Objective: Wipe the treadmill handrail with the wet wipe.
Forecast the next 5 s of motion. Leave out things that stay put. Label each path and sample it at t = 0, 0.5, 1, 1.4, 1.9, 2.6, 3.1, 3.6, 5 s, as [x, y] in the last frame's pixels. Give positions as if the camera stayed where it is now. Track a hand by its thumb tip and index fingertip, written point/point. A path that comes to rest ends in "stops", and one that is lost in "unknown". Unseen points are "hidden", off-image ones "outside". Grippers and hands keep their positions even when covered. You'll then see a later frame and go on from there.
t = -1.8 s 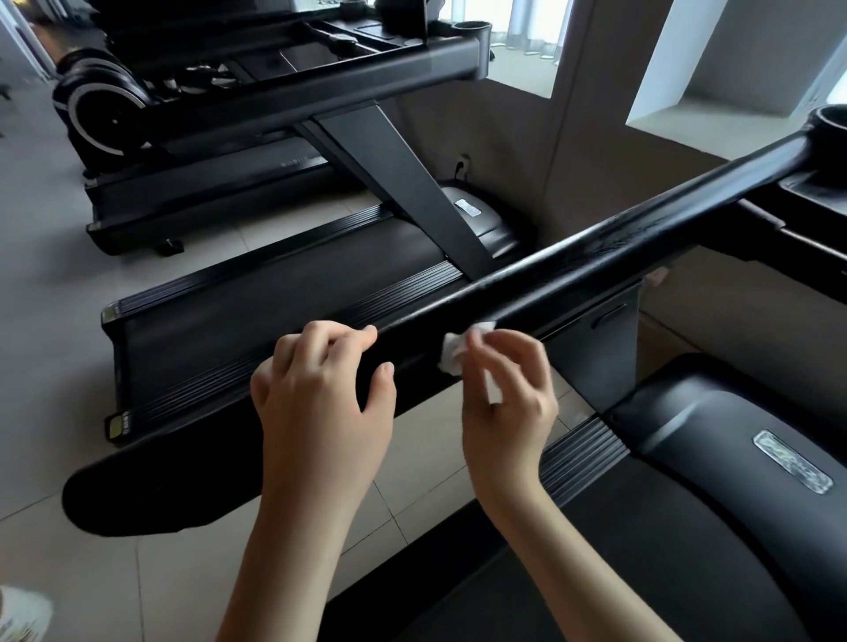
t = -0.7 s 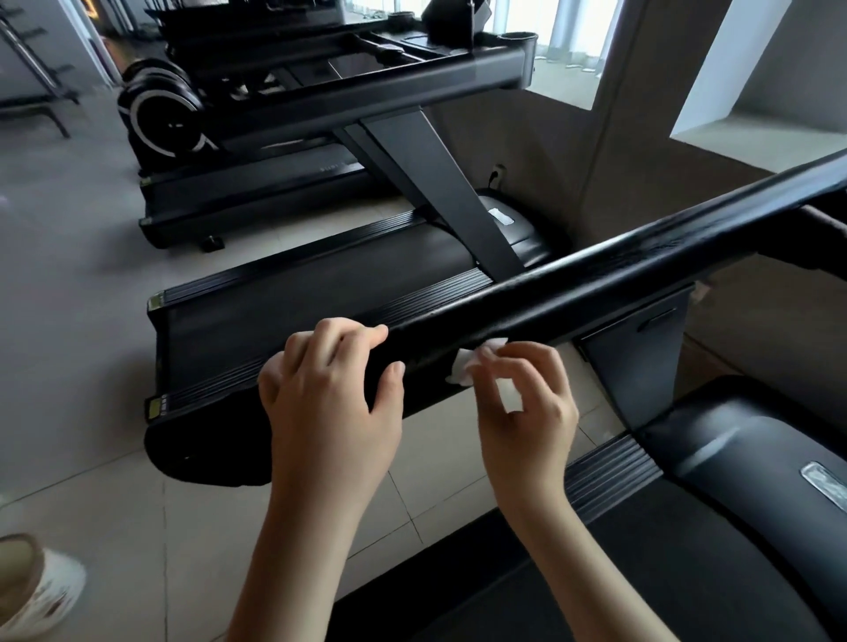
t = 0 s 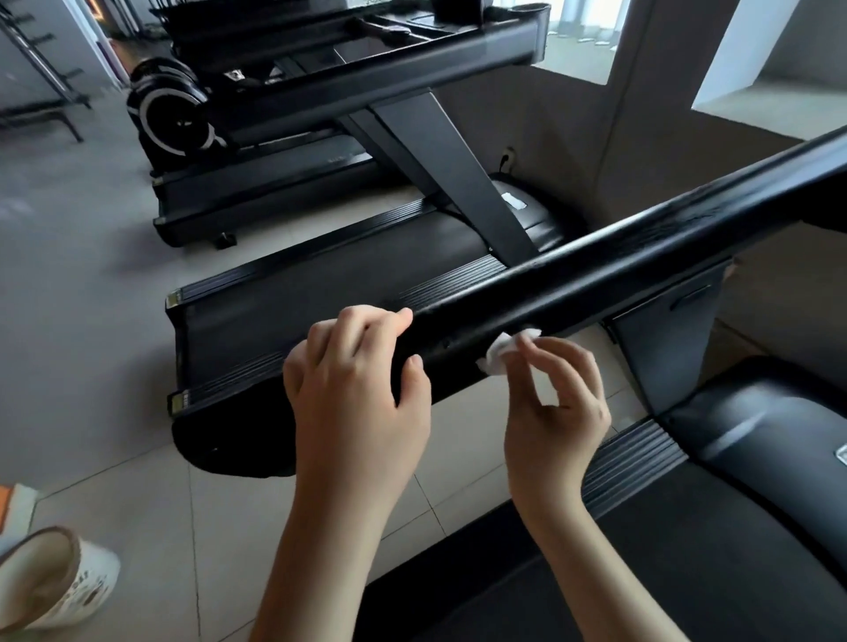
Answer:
white wet wipe: [504, 351] [447, 339] [472, 352] [435, 392] [439, 400] [391, 371] [379, 392] [415, 408] [359, 389]
left hand: [410, 352]/[408, 314] [367, 376]/[362, 336] [355, 374]/[353, 346] [354, 375]/[351, 343] [352, 380]/[352, 344] [309, 406]/[298, 366] [299, 406]/[293, 370] [295, 411]/[292, 374] [234, 430]/[246, 385]
right hand: [508, 355]/[512, 346] [457, 341]/[449, 326] [476, 358]/[478, 347] [445, 394]/[449, 398] [451, 400]/[457, 388] [402, 364]/[397, 354] [394, 388]/[388, 380] [426, 408]/[422, 407] [369, 383]/[364, 378]

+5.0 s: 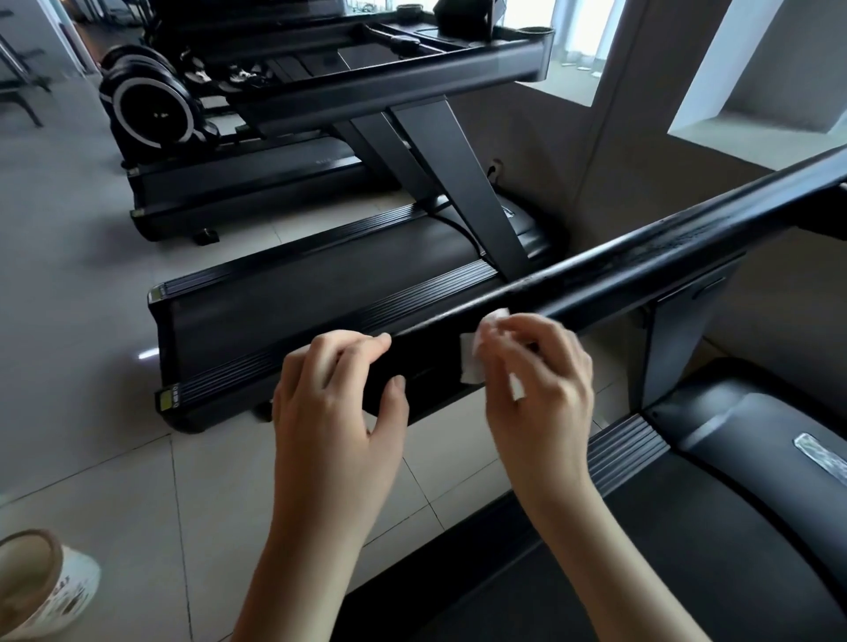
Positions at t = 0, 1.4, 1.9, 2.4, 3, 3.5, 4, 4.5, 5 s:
white wet wipe: [480, 347] [419, 377] [377, 368] [433, 386] [390, 399] [368, 392] [403, 409] [435, 348] [445, 384]
left hand: [393, 375]/[385, 340] [367, 388]/[371, 339] [373, 395]/[347, 348] [350, 388]/[350, 352] [328, 382]/[351, 352] [314, 376]/[347, 345] [351, 383]/[350, 356] [352, 382]/[369, 343] [367, 381]/[368, 350]
right hand: [492, 341]/[483, 337] [431, 367]/[425, 354] [387, 331]/[377, 340] [446, 384]/[444, 371] [406, 392]/[402, 380] [380, 375]/[374, 378] [415, 401]/[416, 397] [447, 325]/[438, 319] [458, 380]/[455, 385]

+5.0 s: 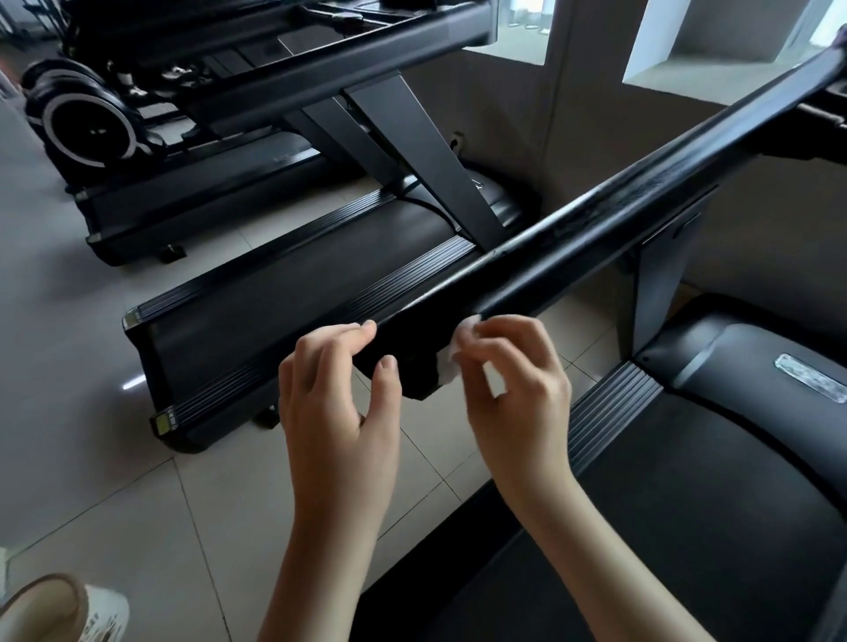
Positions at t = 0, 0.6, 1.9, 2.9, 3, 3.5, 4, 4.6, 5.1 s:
white wet wipe: [455, 351] [451, 321] [516, 292] [531, 295] [548, 293] [523, 259] [571, 247] [576, 281] [597, 231]
left hand: [383, 357]/[376, 329] [390, 359]/[374, 329] [442, 334]/[410, 322] [466, 323]/[444, 294] [465, 322]/[443, 294] [471, 318]/[447, 298] [510, 294]/[492, 260] [530, 272]/[494, 266] [531, 267]/[496, 271]
right hand: [468, 345]/[466, 350] [464, 301]/[454, 294] [525, 285]/[520, 274] [544, 292]/[542, 295] [558, 295]/[561, 289] [532, 235]/[519, 237] [583, 239]/[572, 230] [582, 282]/[585, 276] [610, 221]/[598, 210]

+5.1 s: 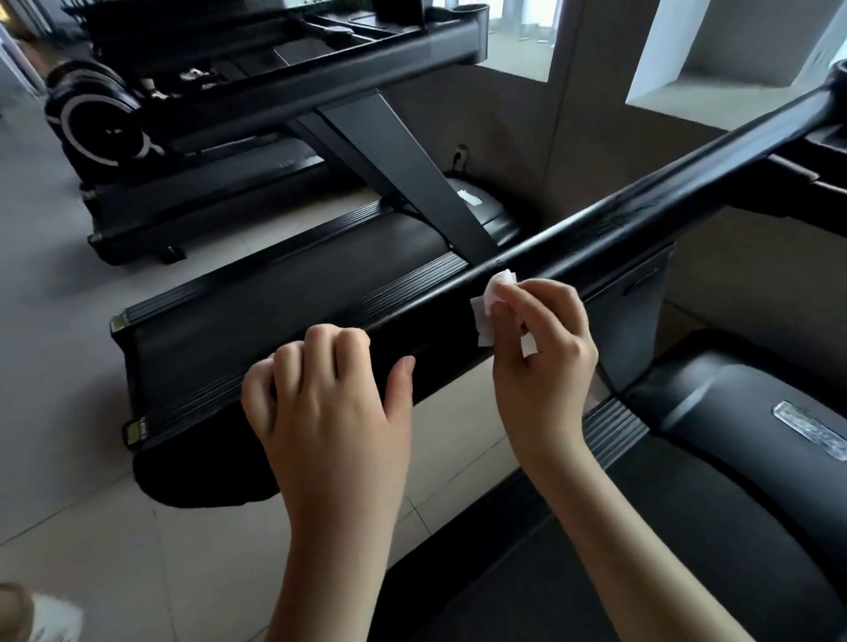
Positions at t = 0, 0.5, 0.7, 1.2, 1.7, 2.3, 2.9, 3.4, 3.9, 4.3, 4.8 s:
white wet wipe: [491, 308] [473, 304] [489, 312] [516, 333] [524, 269] [556, 267] [557, 302] [550, 247] [569, 273] [566, 299] [582, 239]
left hand: [397, 353]/[356, 356] [392, 358]/[363, 333] [396, 359]/[367, 333] [403, 355]/[369, 330] [456, 333]/[442, 293] [468, 322]/[450, 291] [480, 313]/[448, 294] [478, 314]/[449, 293] [513, 296]/[496, 269] [525, 284]/[497, 275] [527, 284]/[494, 275]
right hand: [503, 298]/[494, 284] [489, 285]/[476, 281] [504, 309]/[498, 313] [524, 339]/[526, 332] [538, 253]/[523, 245] [570, 261]/[557, 253] [569, 305]/[570, 300] [563, 227]/[549, 231] [584, 272]/[577, 273] [577, 301]/[582, 300] [597, 223]/[583, 217]

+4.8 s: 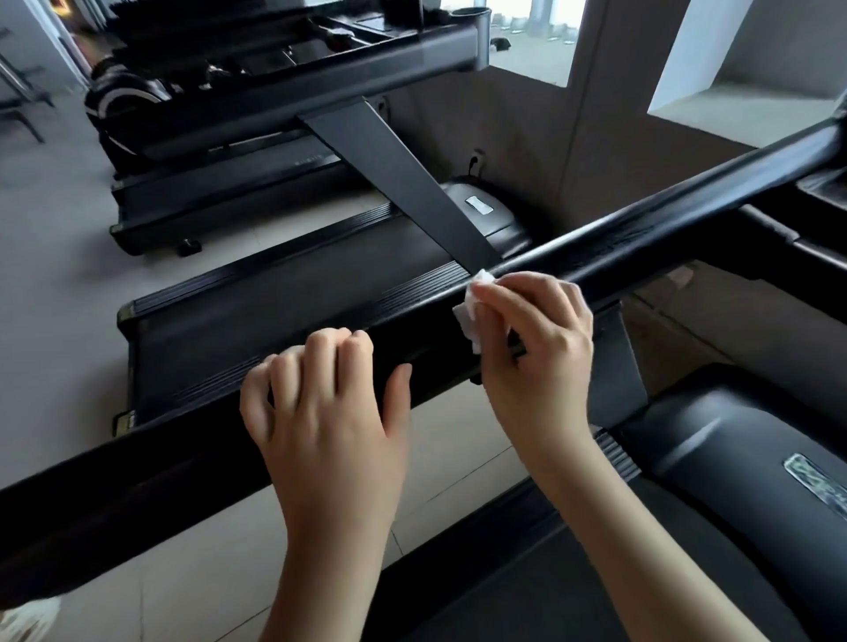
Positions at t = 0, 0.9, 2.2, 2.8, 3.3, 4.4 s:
white wet wipe: [471, 310] [504, 350] [583, 277] [592, 304] [591, 268] [636, 260]
left hand: [393, 362]/[358, 349] [419, 355]/[404, 315] [503, 312]/[487, 282] [523, 299]/[483, 279] [519, 303]/[485, 284] [563, 280]/[538, 259]
right hand: [487, 293]/[476, 283] [520, 353]/[519, 355] [604, 278]/[584, 273] [604, 309]/[605, 307] [606, 259]/[589, 252] [649, 256]/[642, 261]

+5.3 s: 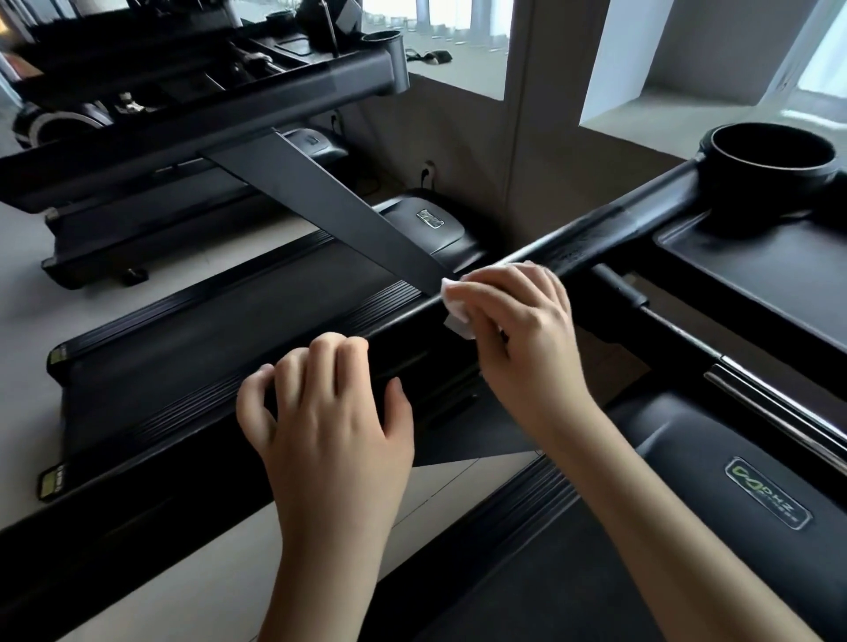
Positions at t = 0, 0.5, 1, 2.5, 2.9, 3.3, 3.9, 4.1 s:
white wet wipe: [457, 308] [525, 298] [531, 336] [565, 248] [551, 250] [522, 268] [556, 246] [590, 224]
left hand: [384, 383]/[359, 357] [438, 354]/[428, 317] [438, 345]/[428, 317] [444, 344]/[425, 316] [443, 351]/[425, 317] [444, 357]/[428, 321] [521, 293]/[500, 261] [523, 295]/[500, 263]
right hand: [474, 292]/[453, 286] [543, 292]/[536, 291] [557, 338]/[552, 340] [579, 231]/[564, 244] [558, 246]/[559, 261] [537, 260]/[528, 277] [567, 238]/[552, 248] [602, 225]/[587, 223]

